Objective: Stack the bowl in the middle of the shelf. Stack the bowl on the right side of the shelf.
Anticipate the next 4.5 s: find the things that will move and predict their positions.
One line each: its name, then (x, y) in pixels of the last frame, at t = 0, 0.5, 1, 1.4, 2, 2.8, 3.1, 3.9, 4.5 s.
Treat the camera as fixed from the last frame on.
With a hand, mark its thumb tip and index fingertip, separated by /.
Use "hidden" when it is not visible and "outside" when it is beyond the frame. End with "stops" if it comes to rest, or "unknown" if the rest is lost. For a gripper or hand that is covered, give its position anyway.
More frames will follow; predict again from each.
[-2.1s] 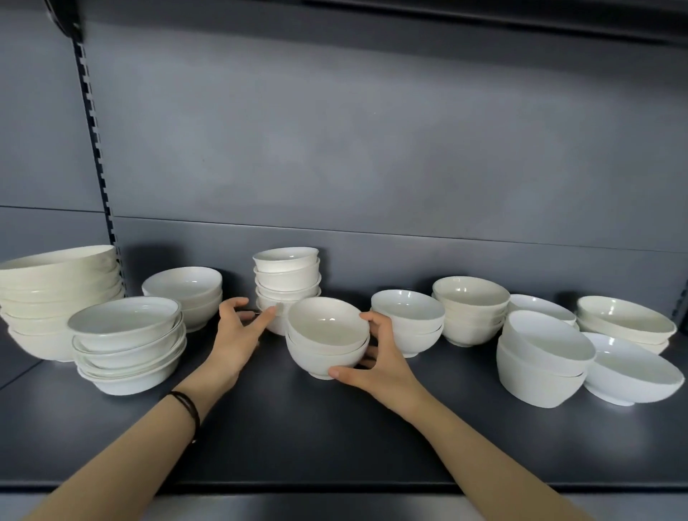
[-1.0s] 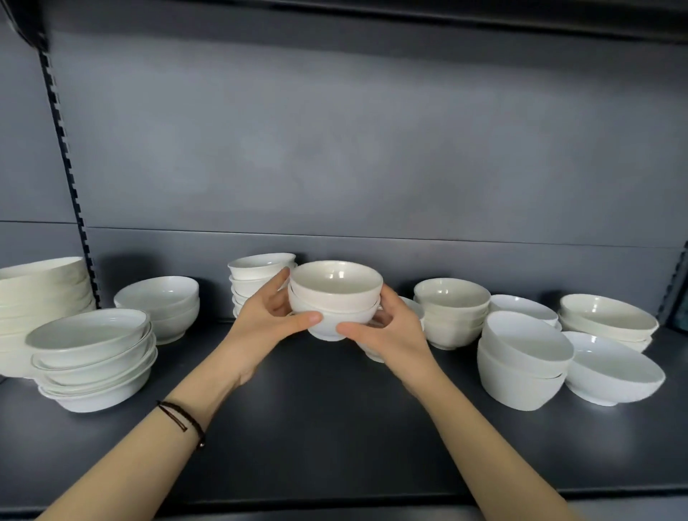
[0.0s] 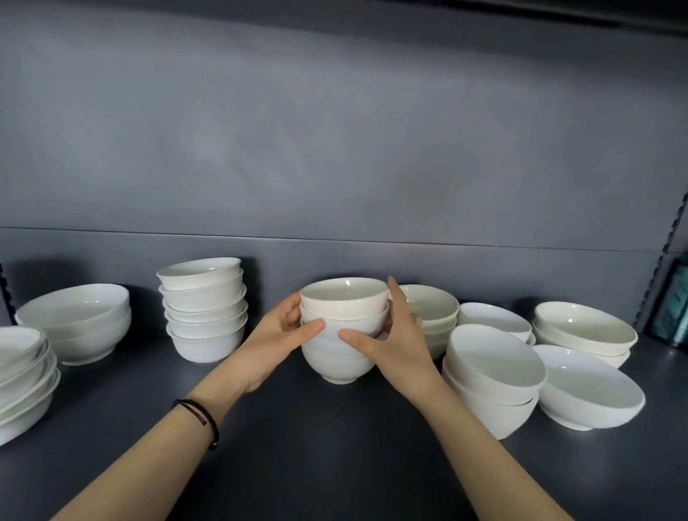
pair of off-white round bowls: (344, 308) (339, 311) (268, 321) (229, 330) (228, 329) (227, 330) (187, 337) (172, 338) (172, 338)
pair of bluish-white round bowls: (343, 357) (336, 360) (264, 376) (224, 389) (220, 387) (224, 390) (189, 400) (175, 393) (175, 393)
left hand: (331, 326)/(327, 295) (323, 320)/(303, 278) (252, 332)/(232, 283) (207, 351)/(197, 299) (103, 307)/(111, 298) (205, 375)/(190, 305) (158, 384)/(146, 313) (243, 469)/(254, 429) (474, 437)/(427, 358)
right hand: (335, 334)/(384, 277) (337, 340)/(380, 287) (273, 360)/(311, 291) (232, 368)/(287, 294) (207, 363)/(258, 301) (220, 395)/(252, 312) (187, 401)/(230, 312) (308, 443)/(319, 391) (512, 439)/(513, 387)

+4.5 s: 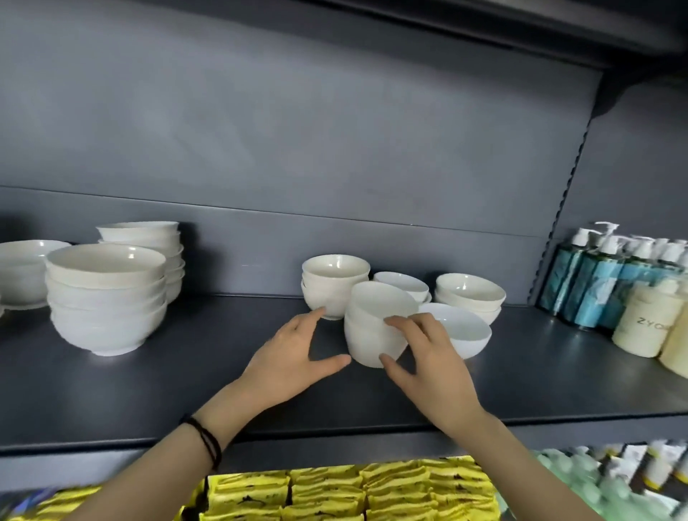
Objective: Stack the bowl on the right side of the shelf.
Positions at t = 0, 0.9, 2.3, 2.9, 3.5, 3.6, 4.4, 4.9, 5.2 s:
pair of white straight-sided bowls: (378, 323) (344, 328) (337, 329) (334, 330) (336, 331) (336, 335) (337, 341) (290, 332) (265, 317)
single white straight-sided bowl: (402, 286) (402, 286) (397, 286) (407, 273) (368, 265) (353, 279) (342, 295) (293, 285) (268, 272)
left hand: (351, 355)/(328, 302) (360, 334)/(325, 293) (354, 341)/(315, 292) (348, 339)/(314, 294) (350, 340)/(317, 293) (351, 339)/(319, 292) (343, 326)/(317, 286) (288, 311)/(267, 286) (260, 293)/(241, 267)
right hand: (382, 359)/(387, 321) (355, 355)/(376, 296) (399, 296)/(425, 301) (414, 272)/(413, 264) (382, 273)/(379, 265) (367, 286)/(364, 281) (339, 335)/(377, 272) (285, 324)/(335, 265) (259, 306)/(308, 256)

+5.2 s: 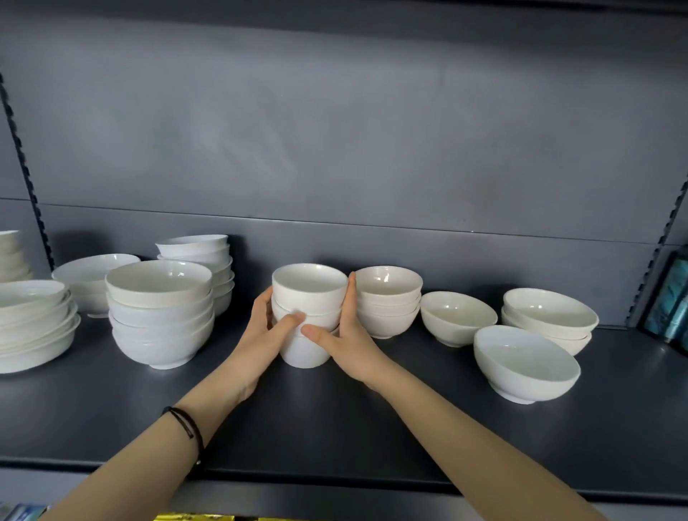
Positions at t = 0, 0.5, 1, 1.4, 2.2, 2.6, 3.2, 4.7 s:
pair of white straight-sided bowls: (306, 335) (307, 318) (306, 312) stops
single cream bowl: (457, 318) (457, 318) (457, 318) (457, 318) (457, 318) (457, 318) (457, 318) (463, 340)
single wide white bowl: (525, 364) (525, 364) (525, 364) (525, 364) (531, 363) (495, 300) (472, 296) (467, 313)
left hand: (300, 312)/(283, 283) (307, 300)/(285, 272) (339, 362)/(335, 342) (439, 411)/(430, 364) (533, 383)/(515, 339) (495, 316)/(475, 284) (468, 302)/(456, 296) (460, 311)/(448, 299)
right hand: (299, 326)/(351, 272) (305, 307)/(345, 268) (373, 362)/(374, 342) (500, 398)/(501, 384) (526, 396)/(562, 328) (490, 328)/(523, 278) (465, 313)/(493, 277) (482, 313)/(492, 297)

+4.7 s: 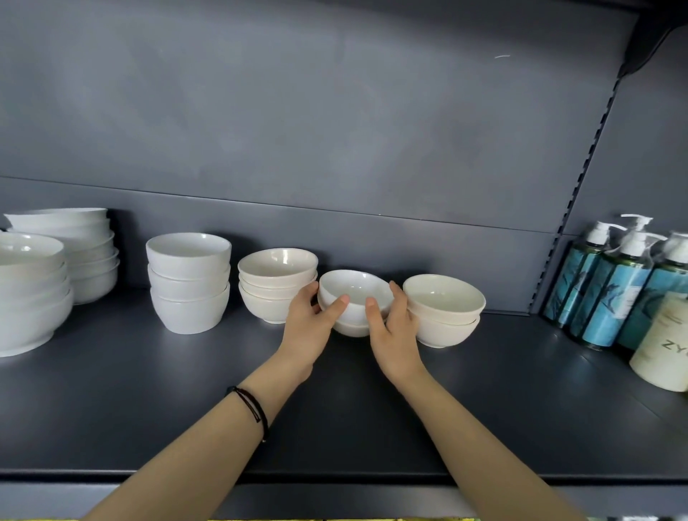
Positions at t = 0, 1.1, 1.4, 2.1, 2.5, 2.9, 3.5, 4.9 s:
single cream bowl: (354, 324) (331, 344) (328, 347) (248, 366) (198, 364) (196, 362) (199, 362) (188, 361)
single wide white bowl: (356, 297) (332, 310) (330, 313) (252, 327) (200, 324) (195, 323) stops
stack of three cream bowls: (276, 284) (276, 284) (276, 284) (276, 284) (276, 284) (276, 284) (272, 279) (351, 331)
left hand: (346, 295)/(339, 282) (299, 295)/(300, 276) (290, 299)/(292, 273) (225, 332)/(227, 293) (161, 329)/(159, 280) (154, 357)/(162, 290) (159, 364)/(170, 307) (278, 400)/(294, 348)
right hand: (366, 296)/(386, 281) (341, 316)/(369, 289) (330, 345)/(366, 291) (255, 356)/(271, 310) (188, 345)/(224, 299) (248, 297)/(240, 294) (237, 310)/(294, 262) (354, 380)/(384, 324)

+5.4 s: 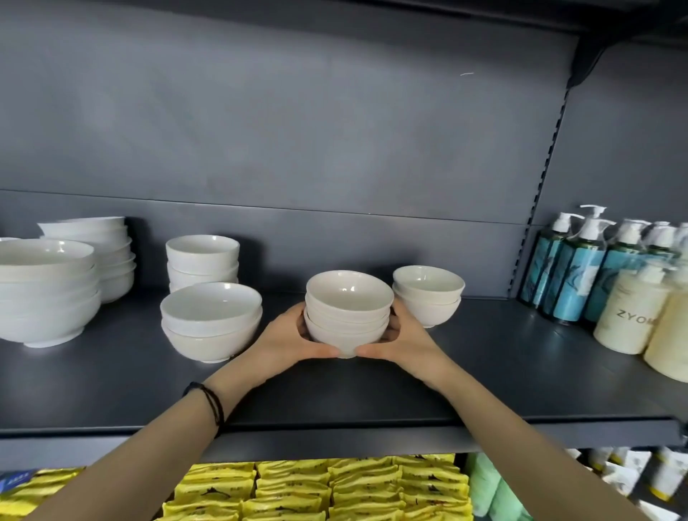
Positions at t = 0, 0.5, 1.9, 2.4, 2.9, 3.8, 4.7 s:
stack of three cream bowls: (348, 312) (404, 246) (427, 269) (405, 272) (363, 278) (336, 273) (319, 272)
pair of cream bowls: (428, 294) (428, 294) (425, 305) (402, 312) (359, 324) (328, 318) (309, 316)
left hand: (341, 359)/(330, 308) (396, 281)/(384, 243) (430, 304)/(416, 265) (406, 311)/(394, 276) (361, 324)/(340, 286) (189, 358)/(179, 368) (185, 339)/(164, 316)
right hand: (355, 355)/(369, 294) (419, 279)/(430, 228) (431, 318)/(454, 258) (402, 322)/(428, 265) (354, 335)/(379, 278) (293, 325)/(351, 271) (242, 328)/(321, 275)

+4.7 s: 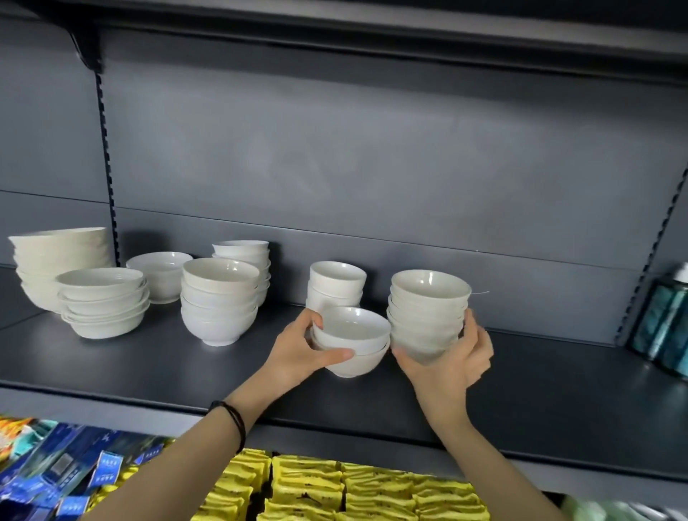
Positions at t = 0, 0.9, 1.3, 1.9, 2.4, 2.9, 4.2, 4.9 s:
single cream bowl: (353, 362) (303, 366) (314, 356) (320, 366) stops
single wide white bowl: (351, 330) (306, 335) (312, 326) (316, 332) stops
pair of white footed bowls: (160, 275) (160, 275) (160, 275) (160, 275) (155, 267) (163, 272) (156, 214) (177, 196)
left hand: (353, 355)/(325, 333) (211, 363)/(215, 337) (140, 250)/(135, 242) (158, 262)/(154, 245) (167, 256)/(158, 234) (167, 246)/(148, 246) (151, 196)/(154, 195) (175, 220)/(164, 162)
right hand: (387, 350)/(462, 310) (280, 374)/(318, 334) (282, 358)/(314, 322) (248, 273)/(250, 257) (159, 247)/(178, 230) (173, 262)/(188, 255) (152, 227)/(165, 207) (173, 202)/(174, 186)

